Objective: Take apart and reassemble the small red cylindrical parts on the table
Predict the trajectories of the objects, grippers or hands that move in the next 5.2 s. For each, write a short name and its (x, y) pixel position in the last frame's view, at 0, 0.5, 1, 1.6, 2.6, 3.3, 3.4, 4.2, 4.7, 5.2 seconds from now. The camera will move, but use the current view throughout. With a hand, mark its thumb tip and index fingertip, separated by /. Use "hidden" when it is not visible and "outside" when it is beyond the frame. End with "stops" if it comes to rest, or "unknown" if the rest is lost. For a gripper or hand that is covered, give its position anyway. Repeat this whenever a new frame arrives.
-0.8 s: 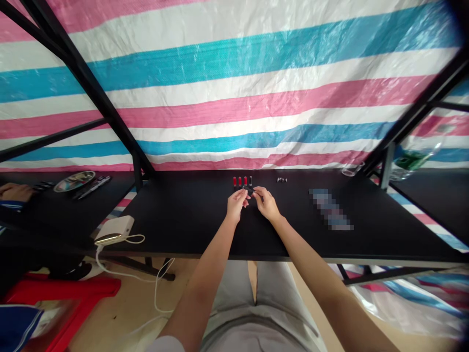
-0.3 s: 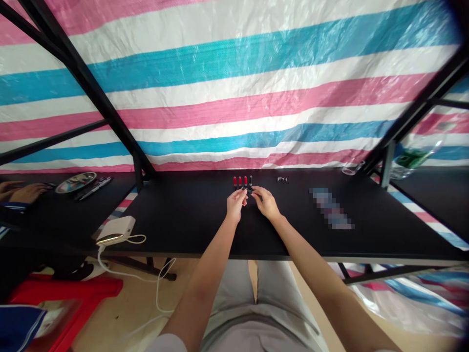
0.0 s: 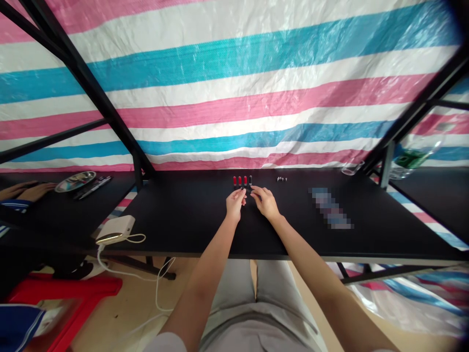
small black cylindrical part with metal tip: (250, 192) (249, 192) (247, 192) (250, 193) (265, 174) stops
left hand: (246, 190)/(244, 190) (244, 189)/(243, 191) (240, 188)/(239, 192) (249, 192)/(247, 193) (251, 196)/(252, 195) (250, 197)/(252, 195) (249, 198)/(252, 195) (250, 198)/(253, 196) (256, 193)/(252, 177) (253, 181)/(255, 179)
right hand: (253, 194)/(250, 187) (252, 195)/(250, 187) (252, 195)/(249, 190) (255, 194)/(251, 191) (264, 178)/(265, 178) (263, 177)/(264, 177) (263, 178)/(264, 177) (265, 180)/(268, 173) (269, 187)/(270, 181) (270, 187)/(269, 182)

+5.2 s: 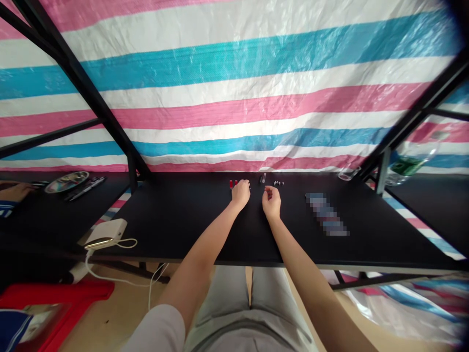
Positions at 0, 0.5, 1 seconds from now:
small black cylindrical part: (248, 183) (249, 194) (251, 196)
left hand: (250, 186)/(252, 183) (248, 191)/(249, 190) (249, 193)/(248, 194)
right hand: (266, 192)/(265, 187) (259, 192)/(255, 196) (256, 194)/(253, 198)

